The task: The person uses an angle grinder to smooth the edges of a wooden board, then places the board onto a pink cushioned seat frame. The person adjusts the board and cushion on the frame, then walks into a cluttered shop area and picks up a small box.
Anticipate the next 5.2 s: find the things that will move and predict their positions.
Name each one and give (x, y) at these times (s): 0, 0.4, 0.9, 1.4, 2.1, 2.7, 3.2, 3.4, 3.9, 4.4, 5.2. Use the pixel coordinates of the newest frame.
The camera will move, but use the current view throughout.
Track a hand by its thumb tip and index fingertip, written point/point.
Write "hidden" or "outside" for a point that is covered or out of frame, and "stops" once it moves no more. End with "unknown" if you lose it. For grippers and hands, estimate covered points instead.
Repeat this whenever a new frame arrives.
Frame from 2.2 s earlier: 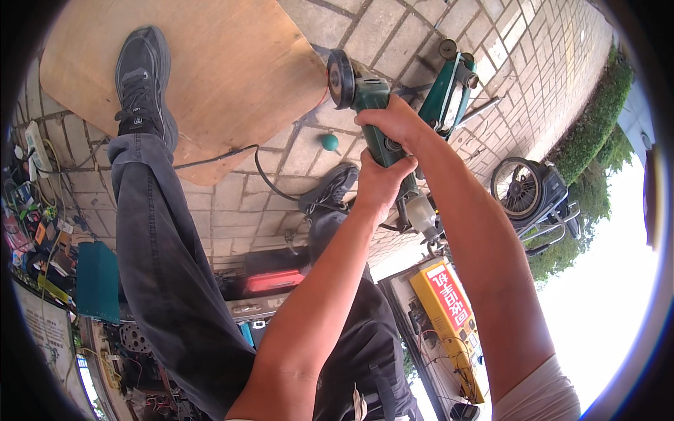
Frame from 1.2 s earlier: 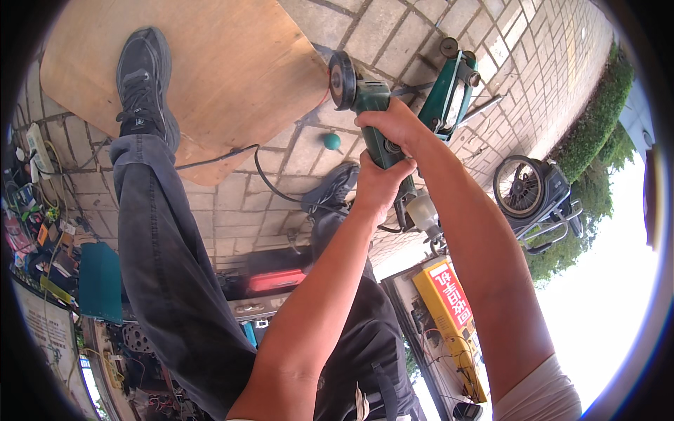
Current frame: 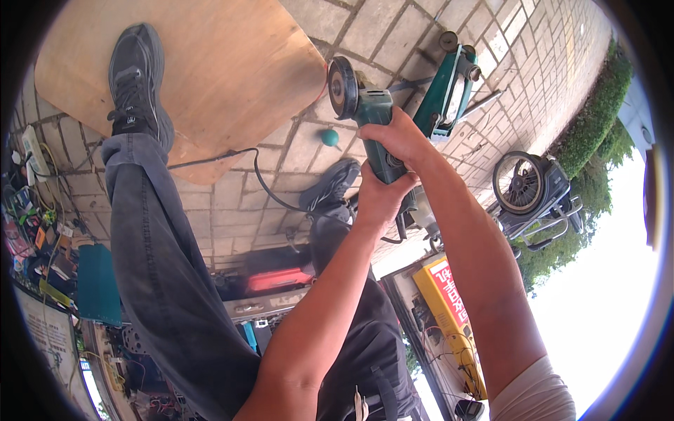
green angle grinder: (377, 128) (375, 131) (374, 132) (372, 131) (371, 134) (370, 135) (366, 136) (365, 140) (362, 143) (361, 142) (357, 145)
left hand: (415, 172)/(390, 164) (412, 173)/(387, 164) (409, 175)/(385, 166) (406, 176)/(381, 166) (403, 178)/(378, 168) (402, 181)/(375, 169) (397, 183)/(372, 170) (396, 187)/(370, 173) (394, 190)/(370, 178) (388, 191)/(364, 178) (383, 193)/(357, 180)

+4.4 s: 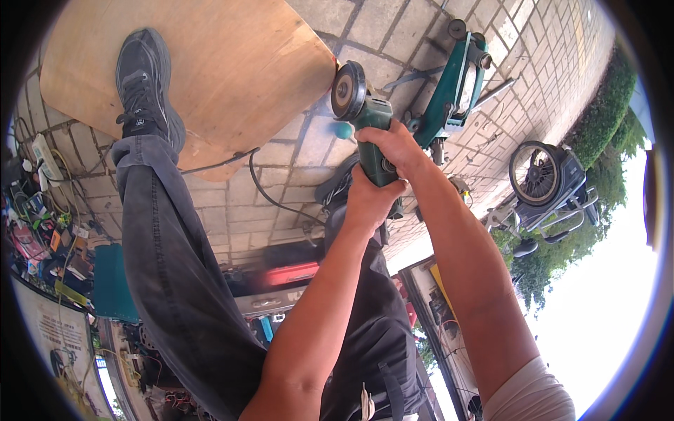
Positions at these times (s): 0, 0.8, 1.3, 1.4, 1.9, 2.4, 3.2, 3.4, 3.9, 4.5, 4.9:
green angle grinder: (374, 134) (370, 137) (369, 138) (370, 138) (373, 132) (377, 127) (380, 100) (381, 101) (378, 110) (379, 117) (378, 118)
left hand: (402, 182)/(378, 170) (397, 185)/(371, 172) (397, 186)/(372, 172) (398, 184)/(373, 170) (403, 179)/(379, 163) (411, 174)/(385, 159) (415, 140)/(394, 132) (415, 142)/(393, 133) (412, 150)/(391, 139) (410, 159)/(391, 148) (407, 162)/(387, 150)
right hand: (360, 133)/(363, 131) (356, 136)/(360, 132) (356, 138)/(360, 132) (356, 138)/(361, 131) (358, 133)/(365, 126) (363, 130)/(378, 119) (362, 99)/(374, 93) (363, 102)/(373, 95) (362, 108)/(375, 99) (363, 116)/(376, 108) (360, 118)/(375, 109)

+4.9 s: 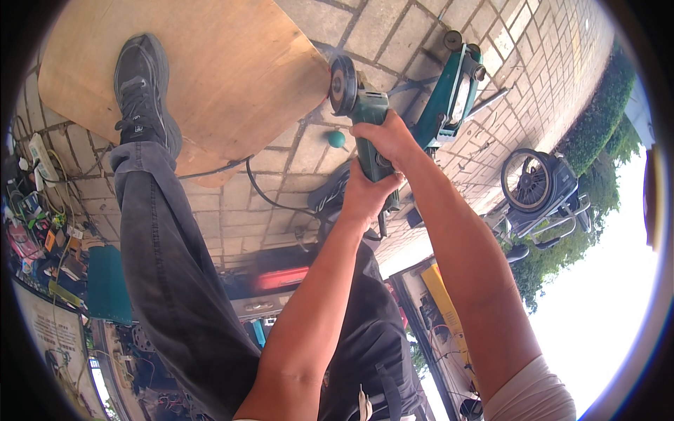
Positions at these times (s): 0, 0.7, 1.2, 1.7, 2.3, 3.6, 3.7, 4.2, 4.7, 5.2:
green angle grinder: (371, 129) (368, 133) (366, 136) (363, 137) (356, 155) (390, 114) (390, 111) (392, 107) (393, 102) (391, 96)
left hand: (398, 173)/(379, 160) (394, 178)/(375, 164) (393, 179)/(373, 165) (389, 182)/(369, 167) (382, 198)/(360, 184) (410, 291)/(397, 269) (406, 293)/(398, 271) (402, 322)/(403, 309) stops
right hand: (354, 130)/(368, 120) (352, 133)/(363, 124) (351, 135)/(358, 131) (350, 136)/(357, 134) (344, 154)/(352, 147) (368, 111)/(387, 89) (369, 110)/(390, 88) (374, 113)/(396, 89) (375, 107)/(394, 87) (373, 101)/(389, 82)

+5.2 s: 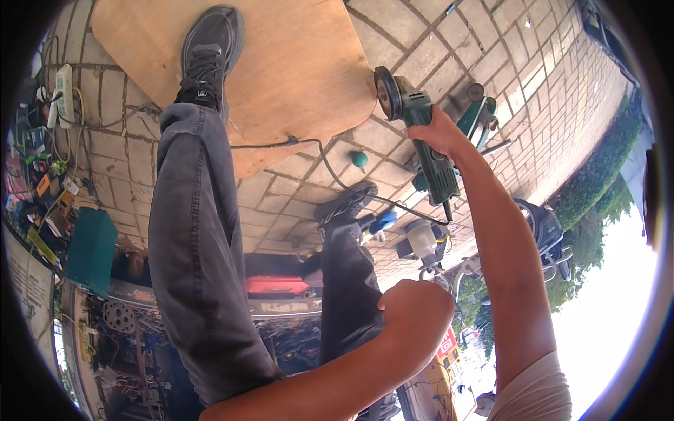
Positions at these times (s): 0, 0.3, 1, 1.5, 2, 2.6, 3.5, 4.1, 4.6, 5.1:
green angle grinder: (423, 131) (424, 138) (420, 142) (421, 139) (413, 154) (418, 146) (413, 151) (398, 165) (384, 174) (381, 174)
left hand: (415, 323)/(416, 311) (415, 324)/(417, 314) (412, 328)/(414, 320) (414, 329)/(418, 317) (409, 335)/(412, 322) (409, 335)/(413, 321) (409, 335)/(411, 323) (410, 327)/(405, 320) (399, 329)/(399, 320) (399, 328)/(399, 320)
right hand: (410, 132)/(422, 118) (408, 140)/(418, 126) (405, 143)/(422, 131) (407, 141)/(425, 125) (400, 152)/(411, 142) (404, 146)/(423, 132) (399, 148)/(416, 137) (387, 159)/(394, 154) (374, 168)/(376, 163) (372, 167)/(374, 166)

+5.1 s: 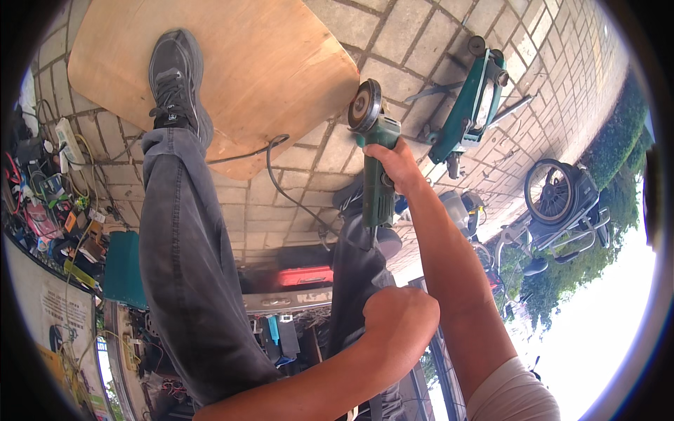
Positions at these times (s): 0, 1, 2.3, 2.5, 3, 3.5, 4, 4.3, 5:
green angle grinder: (380, 154) (373, 157) (380, 153) (384, 146) (384, 146) (378, 150) (373, 153) (370, 156) (365, 159)

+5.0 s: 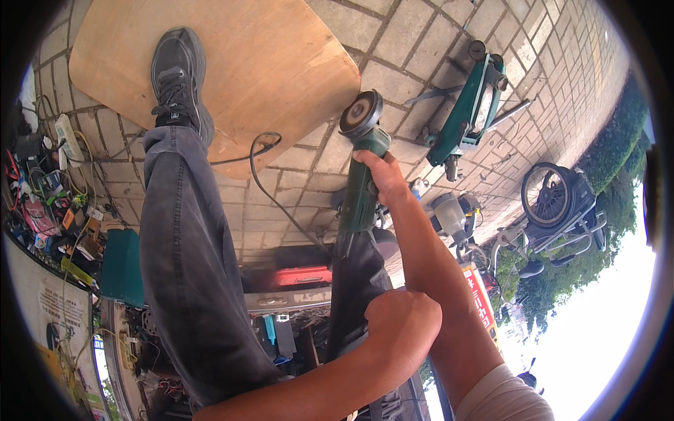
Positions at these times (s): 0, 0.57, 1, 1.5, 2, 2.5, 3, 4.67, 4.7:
green angle grinder: (364, 161) (374, 156) (391, 145) (395, 138) (391, 143) (387, 145) (384, 148) (367, 161) (366, 161)
right hand: (358, 153)/(361, 152) (365, 148)/(370, 146) (378, 140)/(384, 133) (381, 133)/(388, 127) (377, 137)/(384, 135) (372, 140)/(377, 138) (372, 141)/(374, 138) (360, 153)/(361, 154) (360, 153)/(361, 154)

